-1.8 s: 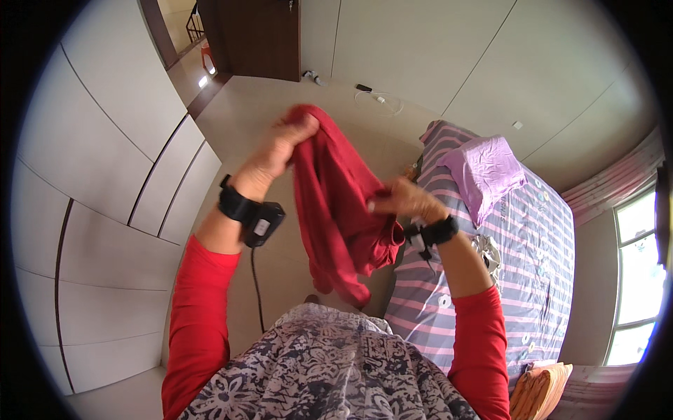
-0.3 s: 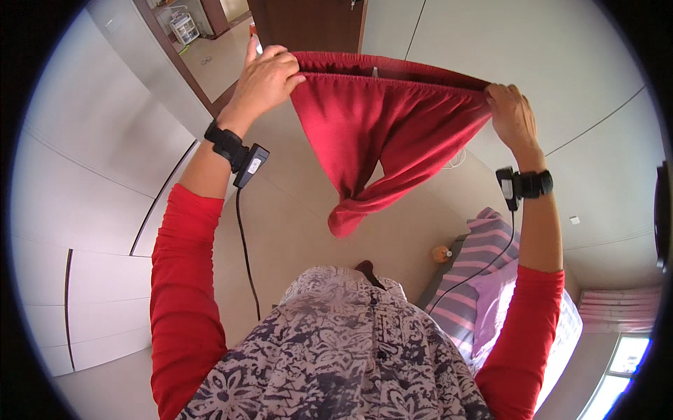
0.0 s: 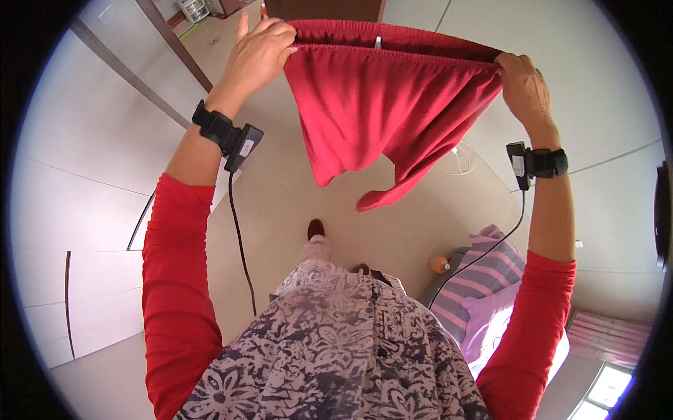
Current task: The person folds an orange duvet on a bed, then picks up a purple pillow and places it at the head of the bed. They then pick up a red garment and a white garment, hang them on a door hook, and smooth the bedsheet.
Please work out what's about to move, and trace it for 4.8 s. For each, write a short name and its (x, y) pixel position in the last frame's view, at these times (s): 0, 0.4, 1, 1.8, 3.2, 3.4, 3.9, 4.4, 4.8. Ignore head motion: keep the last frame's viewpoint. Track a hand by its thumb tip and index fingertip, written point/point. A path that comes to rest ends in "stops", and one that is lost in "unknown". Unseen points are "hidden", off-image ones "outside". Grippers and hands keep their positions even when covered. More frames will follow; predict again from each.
red pants: (384, 110) (357, 53) (419, 42) (464, 25) outside outside outside outside outside
brown wooden door: (324, 8) (324, 8) (324, 8) outside outside outside hidden hidden hidden
left hand: (291, 48)/(287, 38) (296, 7)/(297, 6) (415, 2)/outside outside outside outside outside outside outside
right hand: (504, 67)/(499, 62) (465, 19)/(464, 16) (438, 25)/(441, 13) (491, 2)/(492, 2) outside outside outside outside outside

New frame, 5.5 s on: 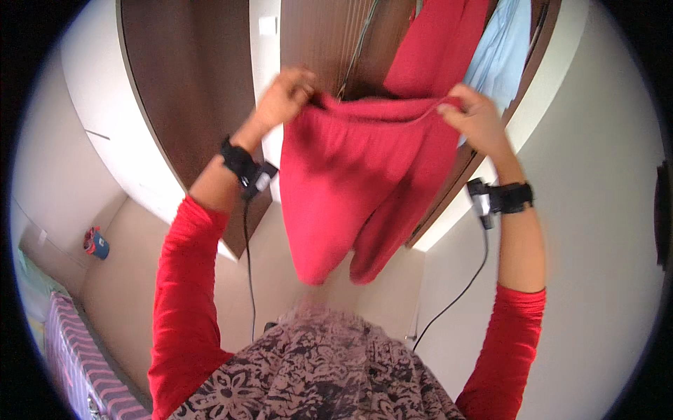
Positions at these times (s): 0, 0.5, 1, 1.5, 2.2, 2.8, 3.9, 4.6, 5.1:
red pants: (357, 178) (361, 195) (387, 178) (403, 119) (386, 47) (176, 118) stops
left hand: (314, 89)/(315, 78) (363, 96)/(382, 96) (318, 103)/(348, 89) (215, 154)/(227, 142) (213, 133)/(225, 129) (216, 153)/(226, 153) (229, 193)/(224, 198) (230, 332)/(232, 336) (88, 321)/(85, 323)
right hand: (437, 109)/(445, 107) (392, 132)/(388, 108) (422, 99)/(436, 74) unknown

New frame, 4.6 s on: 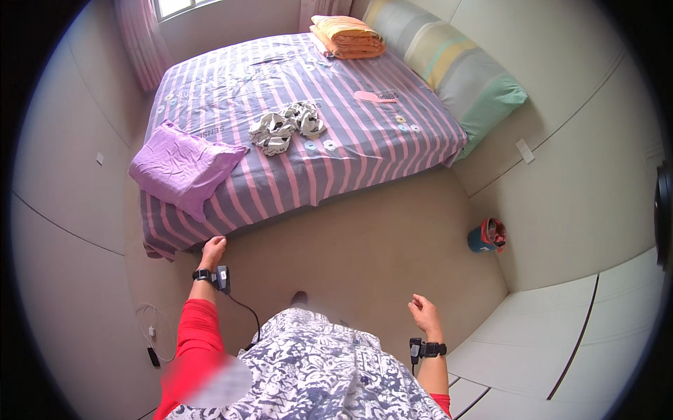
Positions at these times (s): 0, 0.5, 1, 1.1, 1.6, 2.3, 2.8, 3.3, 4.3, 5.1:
pink bed brush: (372, 97) (372, 97) (372, 97) (372, 97) (369, 96) (359, 170) (305, 153) (406, 110) (393, 74) (409, 68)
left hand: (224, 238)/(226, 237) (280, 115)/(281, 110) (306, 152)/(301, 150) (310, 148)/(306, 147) (343, 207)/(339, 211) (363, 198)/(360, 200) (344, 215)/(342, 216) (318, 174)/(317, 176) (371, 153)/(363, 147) (370, 151)/(364, 146)
right hand: (410, 305)/(415, 296) (451, 201)/(452, 197) (413, 133)/(412, 129) (409, 128)/(408, 122) (390, 106)/(384, 97) (378, 172)/(365, 171) (334, 174)/(323, 172) (416, 134)/(415, 136) (400, 94)/(401, 98) (407, 87)/(409, 91)

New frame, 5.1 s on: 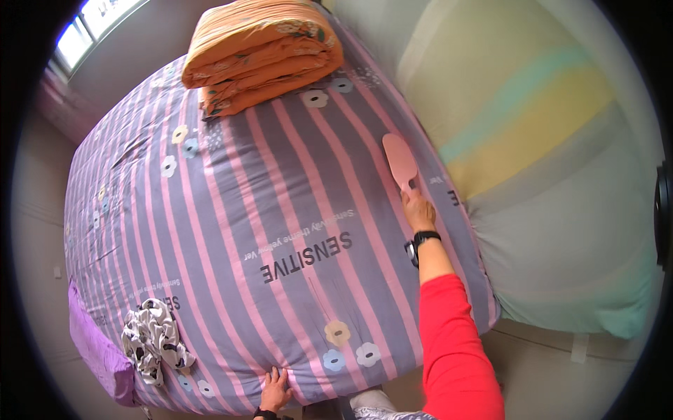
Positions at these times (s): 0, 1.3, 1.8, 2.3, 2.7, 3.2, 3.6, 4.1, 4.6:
pink bed brush: (401, 163) (379, 345) (227, 419) (169, 366) (171, 402) hidden hidden hidden hidden
white garment with black patches: (155, 338) (155, 338) (155, 338) (139, 355) outside hidden hidden hidden hidden
left hand: (292, 391)/(284, 370) (317, 417)/(318, 413) (189, 358)/(194, 356) (191, 379)/(191, 371) outside unknown
right hand: (399, 192)/(405, 196) (428, 348)/(431, 334) (330, 400)/(322, 388) (268, 340)/(266, 319) (178, 378)/(190, 372) unknown

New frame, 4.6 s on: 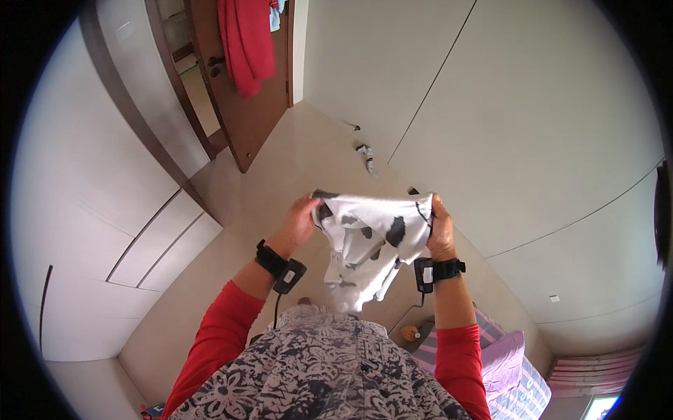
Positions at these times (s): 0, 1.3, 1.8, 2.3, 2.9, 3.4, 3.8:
white garment with black patches: (368, 239) (294, 84) (304, 61) (297, 69) (286, 62) (325, 48) (301, 50)
left hand: (316, 203)/(328, 200) (284, 50)/(292, 53) (290, 61)/(288, 66) (267, 42)/(278, 41) (263, 53)/(266, 49) (180, 200)/(177, 194) (183, 290)/(181, 287)
right hand: (433, 197)/(420, 199) (298, 79)/(290, 73) (303, 35)/(297, 42) (303, 69)/(297, 67) (309, 28)/(295, 32) outside outside

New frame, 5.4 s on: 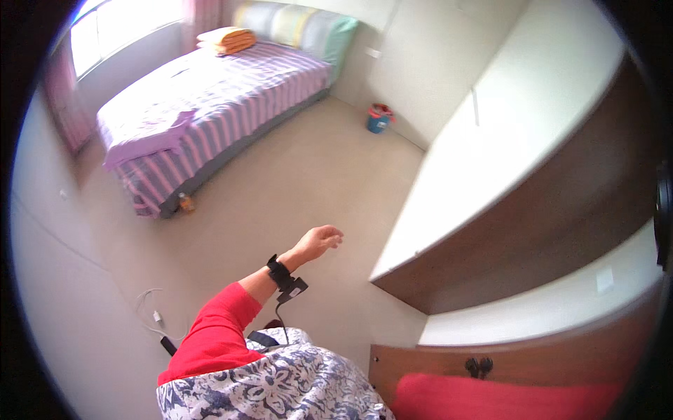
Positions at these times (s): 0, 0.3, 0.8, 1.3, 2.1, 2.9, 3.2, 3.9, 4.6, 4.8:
purple pillow: (150, 142) (150, 142) (150, 142) (150, 142) (150, 142) (145, 186) (152, 187) (176, 200) stops
left hand: (339, 239)/(343, 238) (312, 249)/(313, 247) (220, 303)/(219, 301) (190, 304)/(192, 306) (184, 288)/(176, 294) (173, 317)/(172, 317) (169, 281)/(164, 275) (197, 248)/(195, 249) (233, 187)/(227, 191) (254, 171)/(251, 176)

